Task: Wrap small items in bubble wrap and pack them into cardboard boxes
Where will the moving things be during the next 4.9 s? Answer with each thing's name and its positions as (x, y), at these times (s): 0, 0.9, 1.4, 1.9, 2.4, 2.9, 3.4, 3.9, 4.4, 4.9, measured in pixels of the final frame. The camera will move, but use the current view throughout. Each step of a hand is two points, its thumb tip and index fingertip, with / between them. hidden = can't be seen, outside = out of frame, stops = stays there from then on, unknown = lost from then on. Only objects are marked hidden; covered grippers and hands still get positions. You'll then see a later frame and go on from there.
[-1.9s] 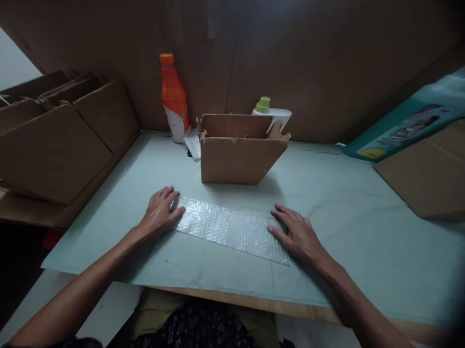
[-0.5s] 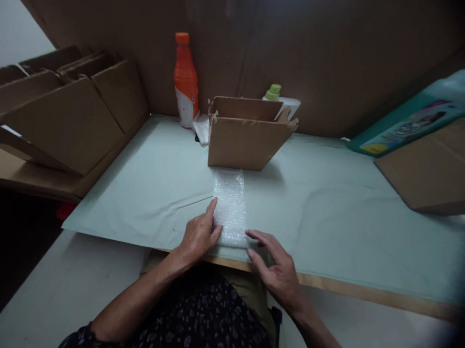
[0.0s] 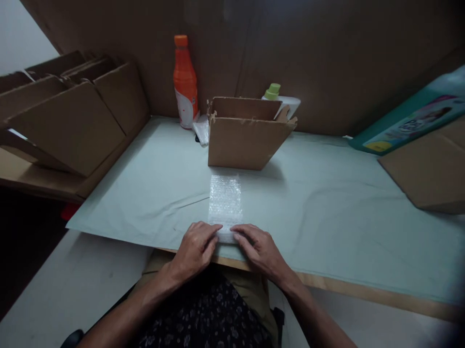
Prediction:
bubble wrap strip: (225, 211) (223, 212) (223, 219) (217, 220) (240, 235) (273, 224) (302, 153) (223, 158) (220, 155) (220, 155)
cardboard box with snack packets: (245, 136) (245, 136) (245, 136) (245, 136) (245, 136) (249, 137) (255, 180) (252, 173) (250, 174) (241, 162)
left hand: (217, 238)/(225, 227) (215, 217)/(217, 206) (214, 220)/(214, 207) (218, 228)/(219, 216) (228, 233)/(231, 213) (226, 134)/(230, 133) (208, 193)/(225, 186) (209, 188)/(218, 170) unknown
right hand: (237, 234)/(229, 232) (232, 234)/(229, 220) (228, 232)/(227, 216) (224, 224)/(221, 218) (240, 227)/(240, 227) (283, 215)/(282, 211) (316, 153)/(315, 136) (230, 158)/(215, 156) (274, 204)/(286, 183) (261, 188)/(270, 171)

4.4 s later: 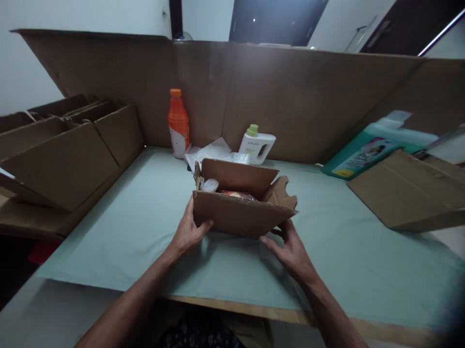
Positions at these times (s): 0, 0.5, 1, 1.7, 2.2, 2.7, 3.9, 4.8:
cardboard box with snack packets: (238, 203) (230, 195) (260, 218) outside outside outside hidden hidden
cardboard box with white carton: (58, 164) (58, 164) (58, 164) (58, 164) (58, 164) (58, 164) (58, 164) (90, 184)
right hand: (262, 234)/(271, 212) (249, 221)/(256, 203) (278, 248)/(286, 232) outside unknown

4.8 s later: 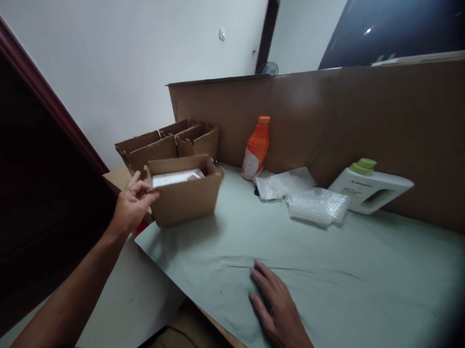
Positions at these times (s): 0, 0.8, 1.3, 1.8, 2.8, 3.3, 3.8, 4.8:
cardboard box with white carton: (183, 191) (267, 247) (281, 243) (276, 236) (307, 227) (324, 233) stops
bubble wrap strip: (314, 207) (314, 207) (354, 244) (415, 302) (417, 308) outside outside outside
left hand: (157, 190)/(153, 193) (237, 259)/(235, 240) (246, 249)/(241, 238) (247, 248)/(241, 238) (271, 243)/(268, 231) (274, 257)/(271, 230) outside outside
right hand: (255, 290)/(250, 269) (322, 306)/(309, 278) unknown

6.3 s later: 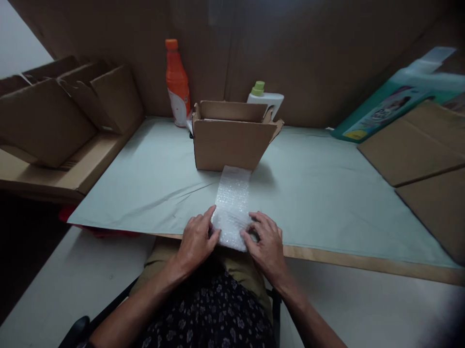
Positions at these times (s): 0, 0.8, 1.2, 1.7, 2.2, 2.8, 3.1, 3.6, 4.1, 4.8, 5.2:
bubble wrap strip: (232, 210) (228, 208) (226, 210) (226, 211) (225, 204) (229, 222) (258, 204) (285, 135) (271, 142) (261, 137) (258, 139)
left hand: (215, 228)/(216, 206) (217, 226)/(223, 211) (217, 232)/(224, 219) (218, 226)/(223, 212) (213, 204)/(204, 190) (227, 217)/(215, 196) (219, 171)/(207, 136) (210, 137)/(222, 132) (212, 135)/(223, 129) (208, 140)/(207, 110) (209, 145)/(211, 117)
right hand: (243, 229)/(245, 230) (244, 235)/(244, 221) (238, 230)/(232, 222) (235, 221)/(230, 215) (236, 209)/(231, 201) (235, 222)/(232, 213) (267, 193)/(261, 192) (290, 109)/(290, 112) (262, 122)/(258, 130) (266, 125)/(262, 122) (262, 128)/(257, 125)

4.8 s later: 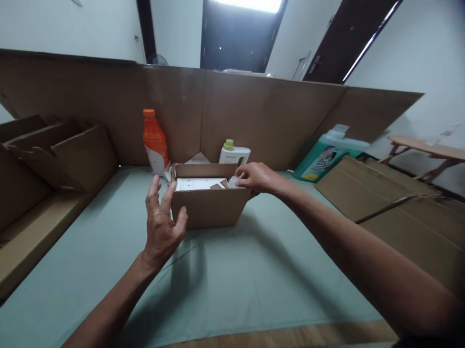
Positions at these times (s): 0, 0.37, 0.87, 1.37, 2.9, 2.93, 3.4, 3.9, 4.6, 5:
cardboard box with white carton: (209, 198) (213, 199) (209, 199) (169, 215) (324, 204) (325, 203) (339, 195) (338, 195) (341, 193) (339, 189)
bubble wrap strip: (235, 182) (232, 183) (365, 213) (365, 213) (365, 213) (365, 213) hidden hidden hidden hidden
left hand: (183, 207)/(181, 182) (185, 209)/(185, 183) (183, 212)/(169, 191) (152, 242)/(140, 227) unknown
right hand: (238, 183)/(234, 179) (235, 185)/(230, 181) (244, 207)/(246, 191) (208, 232)/(212, 216) (327, 238)/(353, 227) (327, 237)/(353, 226) (324, 228)/(342, 217) (326, 227)/(338, 218) (333, 228)/(333, 222) (327, 226)/(326, 229)

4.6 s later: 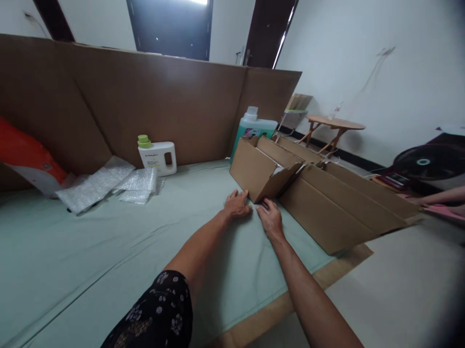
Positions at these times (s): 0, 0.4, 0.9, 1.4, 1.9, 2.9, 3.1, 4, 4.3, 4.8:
cardboard box with red packets: outside outside outside outside outside (44, 236) (41, 237) (33, 239) (30, 242) (80, 212)
bubble wrap sheet: (139, 183) (139, 183) (139, 183) (139, 183) (139, 183) (132, 172) (140, 175) (179, 196) stops
left hand: (250, 208)/(246, 193) (231, 257)/(231, 236) (31, 286)/(39, 271) outside unknown
right hand: (255, 205)/(257, 198) (248, 205)/(249, 207) (96, 294)/(83, 287) (67, 290)/(59, 289) (70, 283)/(73, 247) (135, 187)/(130, 185) (146, 180)/(145, 171) unknown

